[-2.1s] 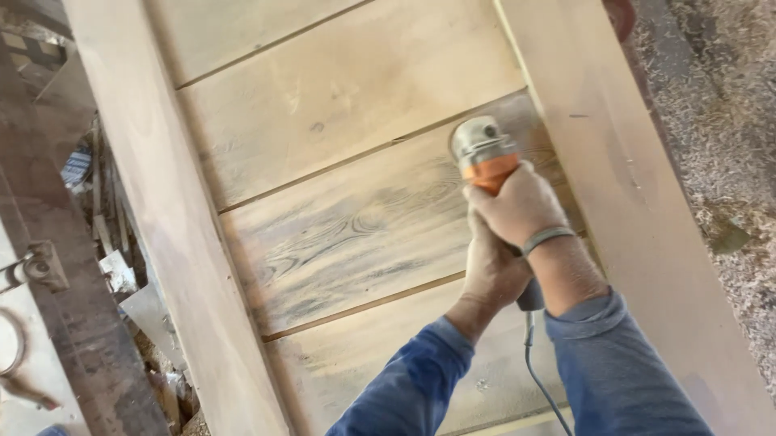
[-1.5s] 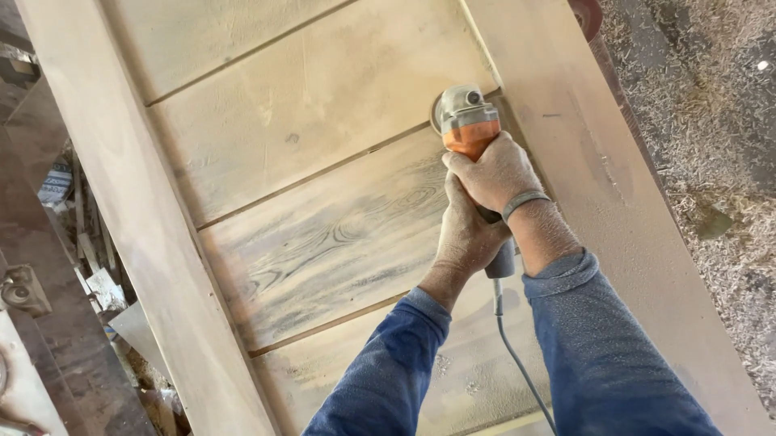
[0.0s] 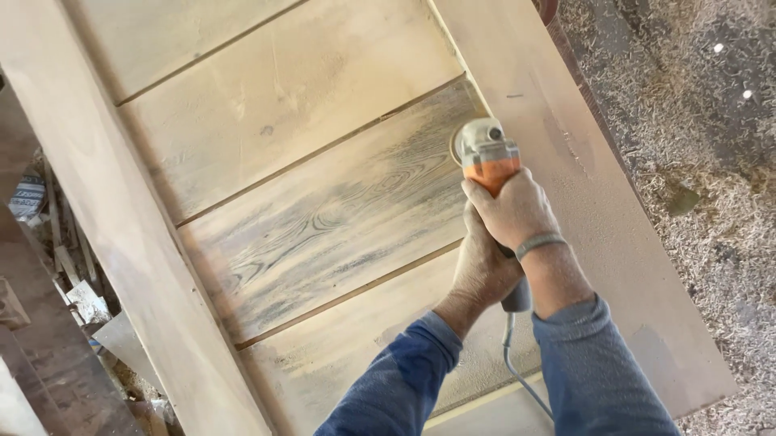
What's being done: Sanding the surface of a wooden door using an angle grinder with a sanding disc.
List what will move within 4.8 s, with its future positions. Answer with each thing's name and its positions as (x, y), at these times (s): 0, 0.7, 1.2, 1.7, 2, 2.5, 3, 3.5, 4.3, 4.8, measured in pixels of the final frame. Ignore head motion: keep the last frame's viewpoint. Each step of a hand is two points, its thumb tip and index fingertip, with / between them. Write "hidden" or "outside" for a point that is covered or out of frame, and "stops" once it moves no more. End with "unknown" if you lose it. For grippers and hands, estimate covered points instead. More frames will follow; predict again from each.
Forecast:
orange and grey angle grinder: (493, 180) (505, 291) (399, 250) (271, 257) (218, 268) (244, 289) (296, 262) (219, 256) (268, 276) (342, 238)
left hand: (546, 243)/(479, 191) (531, 348)/(512, 304) (446, 315)/(390, 261) (318, 307)/(270, 274) (268, 311)/(226, 288) (289, 318)/(246, 304) (337, 316)/(295, 277) (263, 306)/(218, 273) (315, 315)/(271, 289) (386, 297)/(334, 251)
right hand: (467, 185)/(509, 185) (474, 292)/(504, 287) (374, 258)/(402, 252) (254, 270)/(298, 248) (205, 284)/(247, 256) (233, 306)/(271, 272) (278, 274)/(306, 254) (205, 270)/(240, 254) (253, 290)/(291, 260) (324, 246)/(356, 229)

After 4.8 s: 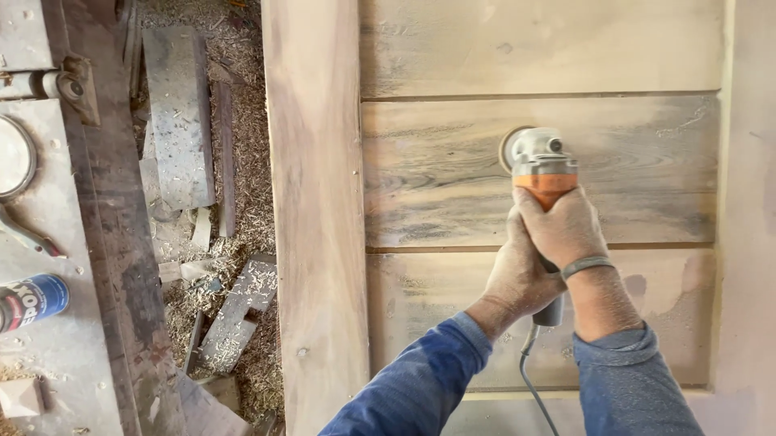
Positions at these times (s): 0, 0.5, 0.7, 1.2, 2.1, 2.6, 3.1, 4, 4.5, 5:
orange and grey angle grinder: (546, 194) (466, 157) (400, 138) (388, 179) (389, 142) (385, 246) (406, 300) (472, 276) (437, 280) (557, 273)
left hand: (586, 272)/(525, 202) (502, 235)/(444, 168) (443, 211)/(386, 155) (441, 236)/(381, 195) (434, 217)/(377, 163) (426, 309)/(377, 264) (462, 364)/(425, 317) (505, 335)/(477, 293) (498, 333)/(460, 297) (583, 361)/(527, 276)
right hand: (518, 192)/(544, 192) (443, 158)/(458, 160) (378, 147)/(419, 147) (365, 186)/(411, 176) (368, 151)/(412, 149) (359, 248)/(407, 238) (382, 307)/(424, 292) (446, 277)/(463, 272) (413, 289)/(449, 270) (524, 266)/(547, 266)

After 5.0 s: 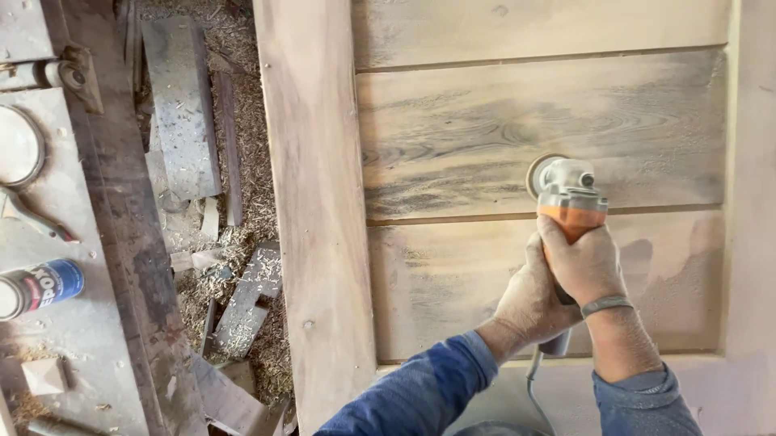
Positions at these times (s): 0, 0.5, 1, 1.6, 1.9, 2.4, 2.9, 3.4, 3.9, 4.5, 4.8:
orange and grey angle grinder: (570, 226) (410, 195) (489, 218) (541, 185) (427, 179) (515, 197) (690, 252) (519, 251) (629, 286) (695, 274) (579, 261)
left hand: (598, 307)/(540, 232) (472, 245)/(417, 214) (549, 283)/(499, 235) (578, 262)/(522, 198) (491, 228)/(435, 196) (583, 257)/(530, 217) (699, 339)/(648, 254) (572, 316)/(530, 269) (679, 366)/(643, 322) (725, 370)/(670, 288) (623, 350)/(565, 281)
right hand: (537, 221)/(560, 223) (391, 203)/(430, 192) (458, 226)/(496, 217) (514, 184)/(530, 187) (407, 188)/(443, 176) (488, 207)/(528, 192) (654, 239)/(669, 244) (499, 256)/(518, 248) (605, 289)/(632, 284) (660, 268)/(672, 273) (551, 264)/(572, 261)

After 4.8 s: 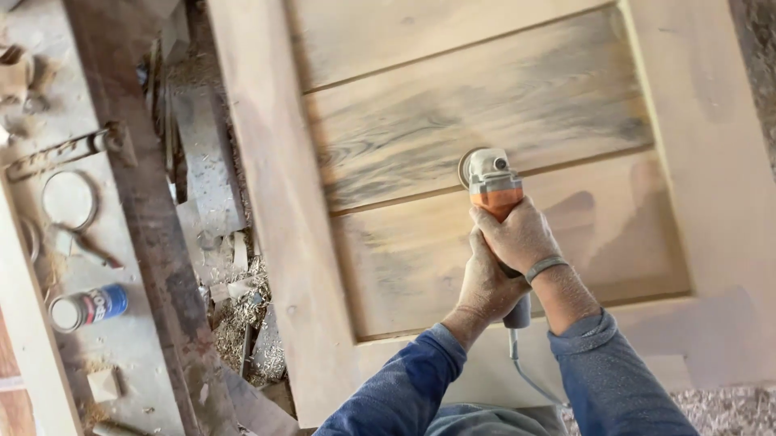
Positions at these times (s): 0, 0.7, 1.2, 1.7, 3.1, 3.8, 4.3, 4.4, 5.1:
orange and grey angle grinder: (498, 206) (361, 224) (373, 294) (401, 306) (440, 350) (393, 352) (504, 347) (522, 346) (532, 353)
left hand: (543, 273)/(491, 227) (408, 276)/(367, 246) (423, 343)/(386, 312) (436, 361)/(398, 320) (482, 409)/(443, 366) (456, 380)/(433, 357) (577, 399)/(557, 370) (597, 402)/(576, 377) (586, 421)/(534, 372)
right hand: (474, 213)/(501, 211) (344, 236)/(381, 222) (354, 306)/(389, 292) (376, 312)/(413, 298) (412, 360)/(449, 342) (380, 373)/(403, 340) (485, 362)/(513, 338) (505, 364)/(530, 342) (507, 365)/(537, 345)

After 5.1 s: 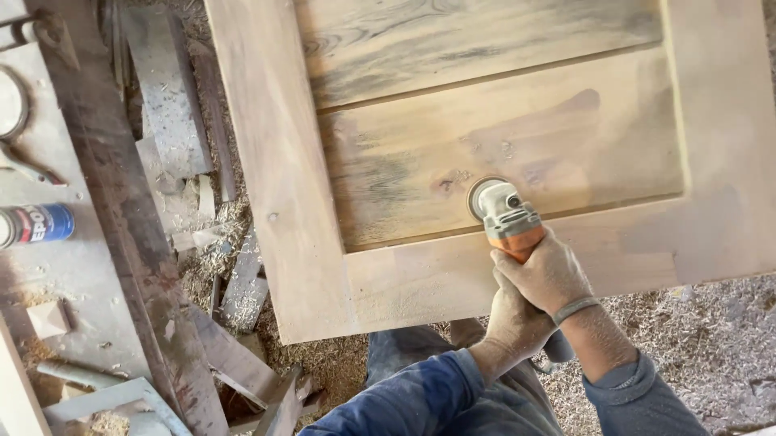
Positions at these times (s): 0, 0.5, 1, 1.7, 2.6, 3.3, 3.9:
orange and grey angle grinder: (520, 245) (433, 247) (400, 235) (572, 230) (447, 256) (525, 237) (404, 209)
left hand: (571, 303)/(520, 266) (488, 291)/(466, 267) (478, 264)/(452, 246) (623, 293)/(609, 266) (484, 318)/(465, 278) (571, 297)/(561, 269) (459, 259)/(425, 225)
right hand: (495, 254)/(525, 239) (414, 260)/(443, 238) (393, 250)/(417, 227) (543, 236)/(574, 225) (425, 257)/(457, 248) (496, 239)/(525, 232) (384, 217)/(420, 204)

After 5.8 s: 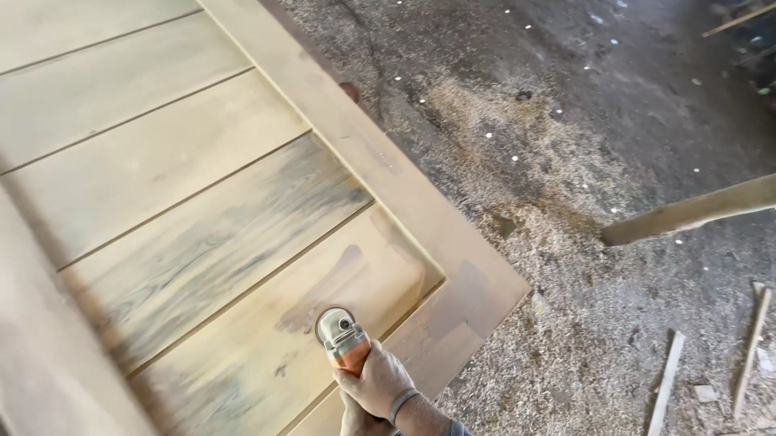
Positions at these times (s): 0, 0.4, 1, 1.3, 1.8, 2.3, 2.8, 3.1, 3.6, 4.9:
orange and grey angle grinder: (353, 358) (322, 424) (396, 360) (425, 326) (362, 377) outside (363, 377) (329, 377) outside (409, 296)
right hand: (339, 371)/(362, 355) outside/(336, 414) (381, 377)/(406, 355) (406, 341)/(432, 325) (340, 393)/(367, 371) outside/(299, 431) (346, 398)/(373, 370) (305, 398)/(330, 377) outside/(255, 427) (387, 303)/(410, 300)

